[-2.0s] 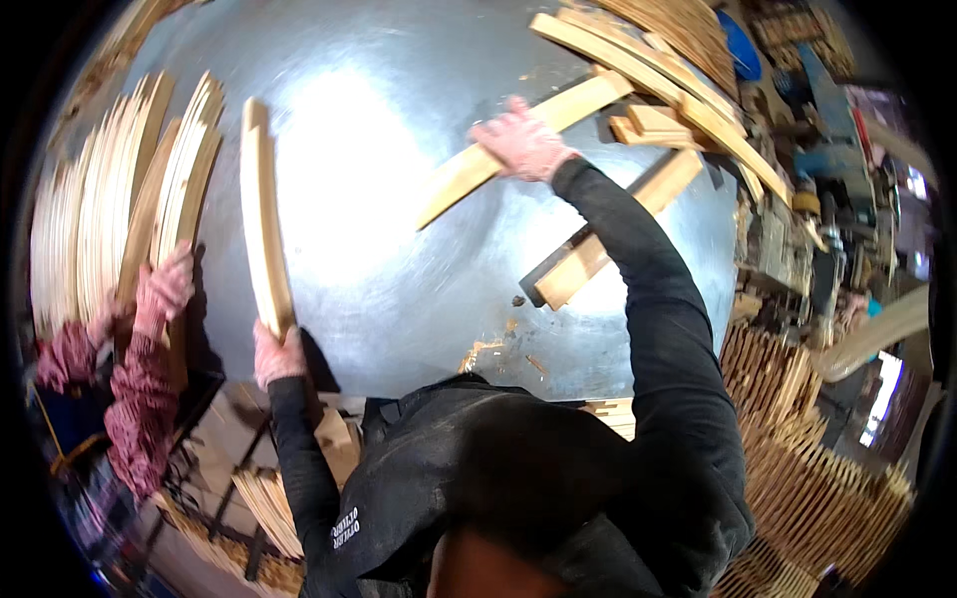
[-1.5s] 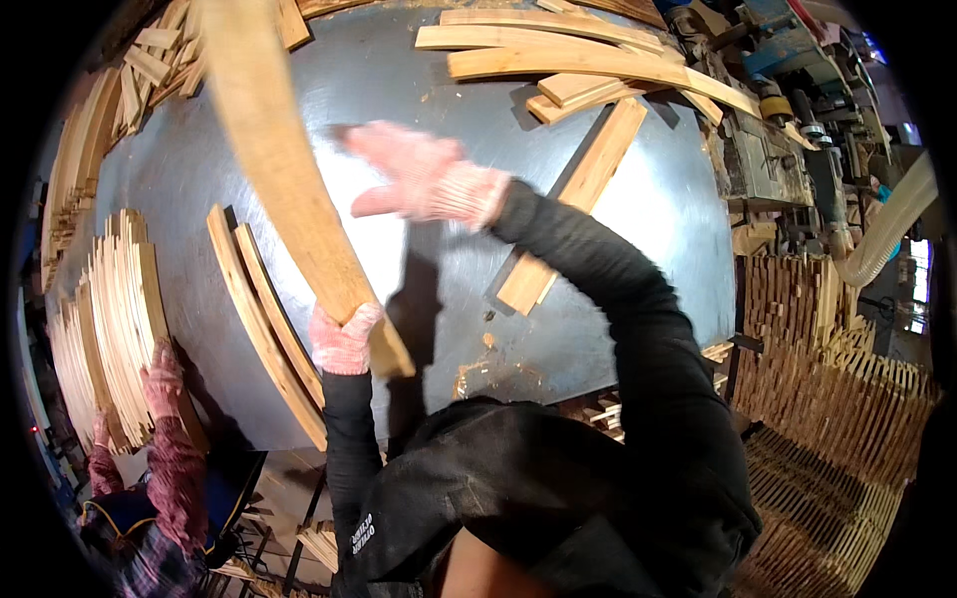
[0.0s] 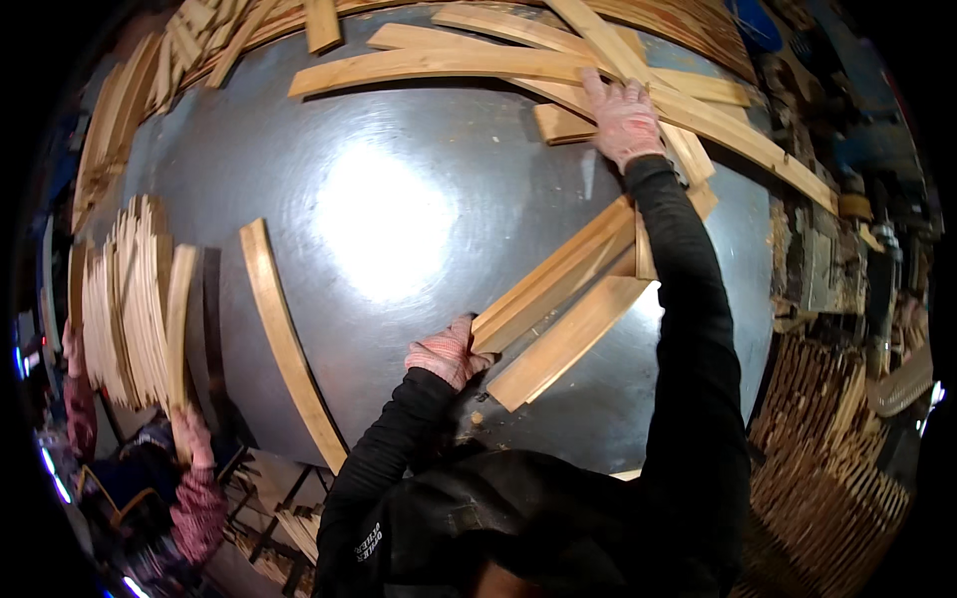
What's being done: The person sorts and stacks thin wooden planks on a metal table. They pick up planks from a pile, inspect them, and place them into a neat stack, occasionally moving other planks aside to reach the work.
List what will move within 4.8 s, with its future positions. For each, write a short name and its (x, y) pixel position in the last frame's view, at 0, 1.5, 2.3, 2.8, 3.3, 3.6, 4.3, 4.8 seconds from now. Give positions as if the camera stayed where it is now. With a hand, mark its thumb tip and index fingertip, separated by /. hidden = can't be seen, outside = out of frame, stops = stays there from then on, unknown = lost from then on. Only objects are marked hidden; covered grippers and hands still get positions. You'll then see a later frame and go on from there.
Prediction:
bundle of pale planks: (553, 274) (322, 348) (259, 296) (267, 349) (242, 292) (210, 287) (210, 287) hidden
wide curved plank: (576, 75) (370, 307) hidden hidden hidden hidden hidden hidden
pair of curved planks: hidden hidden (345, 162) (332, 179) (293, 300) (305, 302) (343, 321) (349, 310)
long pale plank: hidden (531, 277) (532, 238) (517, 261) (517, 261) (517, 261) (548, 243) (453, 376)
flat pale plank: hidden hidden hidden hidden hidden hidden (562, 119) (377, 294)
left hand: (485, 362)/(464, 330) (371, 403)/(373, 386) (303, 388)/(295, 373) (283, 383)/(296, 375) (268, 338)/(267, 346) (280, 334)/(247, 326) (382, 368)/(376, 352) (375, 348)/(373, 331)
right hand: (596, 118)/(584, 69) (396, 374)/(396, 360) (470, 286)/(488, 241) (380, 228)/(401, 209) (347, 377)/(370, 314) (374, 385)/(378, 339) (511, 234)/(588, 199) (443, 376)/(430, 335)

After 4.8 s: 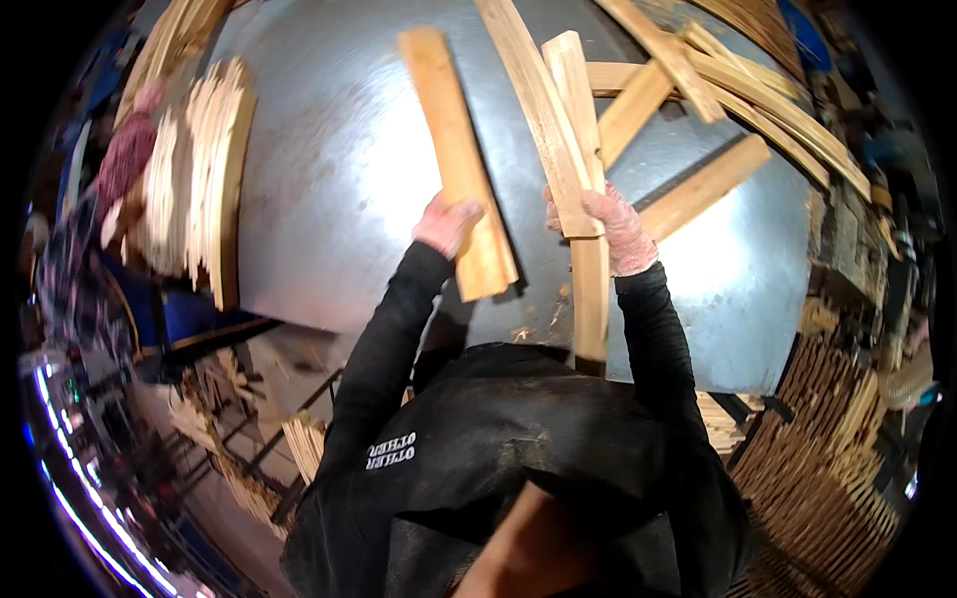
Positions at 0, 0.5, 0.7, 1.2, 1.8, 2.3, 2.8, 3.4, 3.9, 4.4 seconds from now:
pair of curved planks: (458, 161) (459, 171) (460, 174) (359, 173) (375, 203) (317, 140) (317, 140) hidden hidden hidden
long pale plank: (586, 194) (536, 174) (504, 193) (520, 158) (659, 75) (659, 75) hidden hidden hidden hidden
flat pale plank: (538, 105) (468, 155) (468, 158) (457, 146) (457, 146) (457, 146) (436, 144) (321, 106) (303, 79) hidden
curved wooden planks: hidden hidden hidden hidden (573, 31) (562, 41) (609, 56) (596, 60) (590, 119) (505, 151)
left hand: (473, 205)/(468, 196) (457, 180)/(471, 191) (461, 185)/(469, 191) (360, 215)/(364, 222) (400, 247)/(377, 233) (432, 262)/(385, 229) (432, 199)/(458, 180) (337, 180)/(334, 179) (445, 176)/(450, 178) (517, 216)/(518, 213)
right hand: (573, 198)/(550, 178) (521, 108)/(531, 113) (475, 142)/(503, 127) (503, 119)/(511, 119) (437, 132)/(472, 94) (586, 104)/(589, 87) (697, 135)/(705, 89) (710, 134)/(711, 87) (635, 204)/(615, 175) (535, 267)/(569, 237)

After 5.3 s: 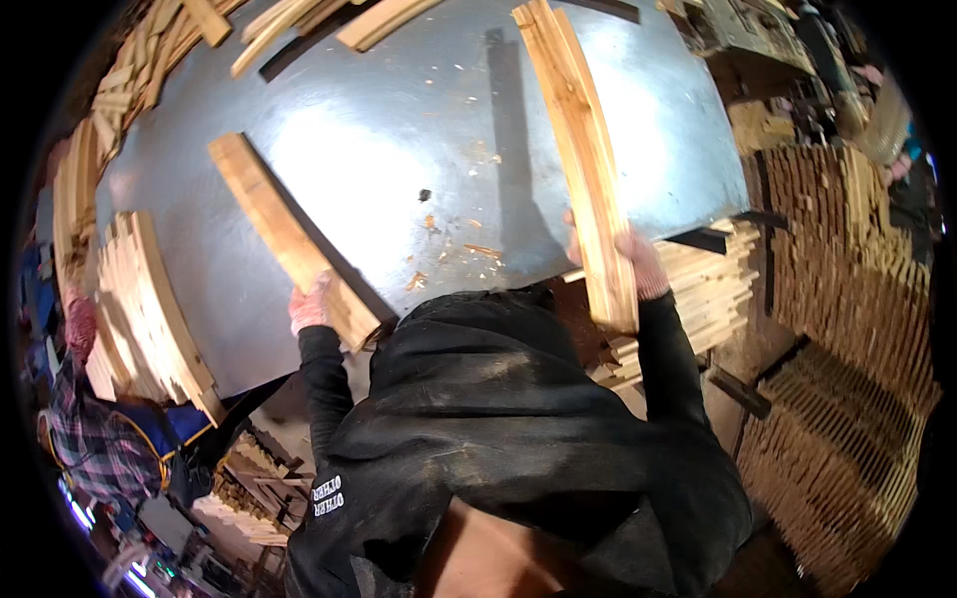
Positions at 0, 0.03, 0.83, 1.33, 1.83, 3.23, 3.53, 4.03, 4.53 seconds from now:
bundle of knotty planks: (583, 164) (578, 162) (241, 249) (245, 260) stops
short curved plank: hidden hidden (283, 202) (222, 182) (158, 260) (129, 261) stops
small bundle of curved planks: hidden hidden hidden hidden hidden (354, 57) (332, 185) (300, 225) (314, 195)
short wooden plank: hidden hidden hidden hidden hidden (436, 18) (449, 99) (434, 148) (434, 148)
left hand: (323, 275)/(317, 273) (323, 271)/(318, 269) (258, 321)/(243, 323) (257, 294)/(249, 279) (200, 309)/(196, 315) (368, 108)/(340, 88) (372, 221)/(380, 208) (284, 241)/(329, 217) (349, 225)/(356, 214)
right hand: (627, 237)/(578, 211) (623, 245)/(577, 213) (292, 232)/(287, 219) (239, 239)/(238, 217) (305, 215)/(313, 191) (384, 71)/(440, 39) (449, 161)/(466, 111) (344, 277)/(349, 236) (366, 285)/(363, 236)

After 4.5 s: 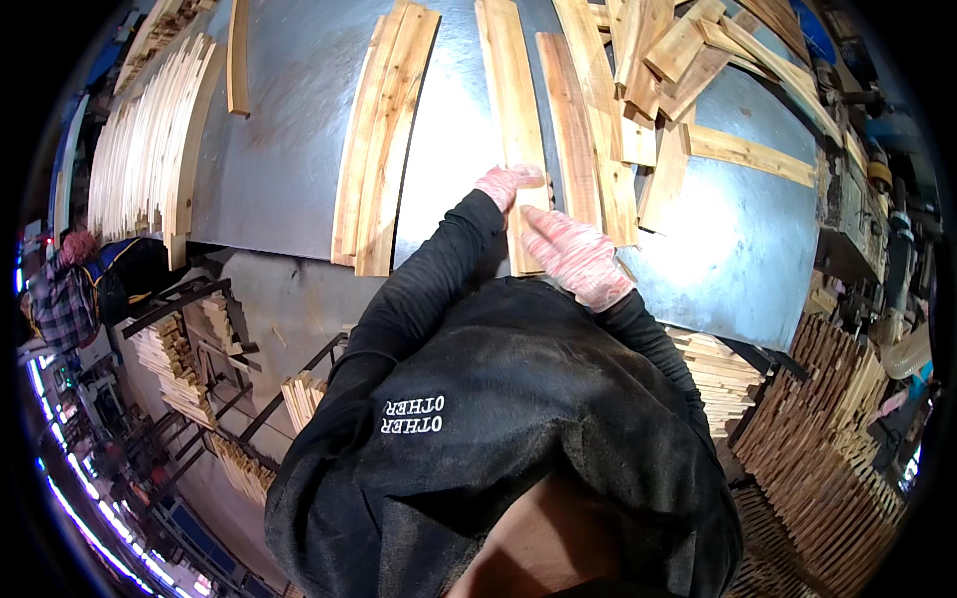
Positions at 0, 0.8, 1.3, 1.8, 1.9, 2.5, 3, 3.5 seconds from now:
bundle of knotty planks: (380, 135) (380, 135) (395, 136) (425, 114) (431, 99) (438, 63) stops
small bundle of curved planks: (516, 127) (516, 145) (544, 138) (466, 121) (466, 118) (351, 4) (269, 52) (272, 33)
left hand: (535, 176)/(537, 169) (511, 187)/(509, 169) (401, 192)/(346, 175) (434, 191)/(381, 165) (438, 192)/(383, 166) (291, 105)/(264, 110) (265, 82)/(274, 91) (254, 71)/(248, 76)
right hand: (536, 240)/(554, 196) (519, 229)/(538, 185) (547, 219)/(538, 200) (435, 214)/(446, 193) (447, 212)/(460, 197) (348, 66)/(358, 62) (267, 85)/(285, 84) (264, 68)/(275, 66)

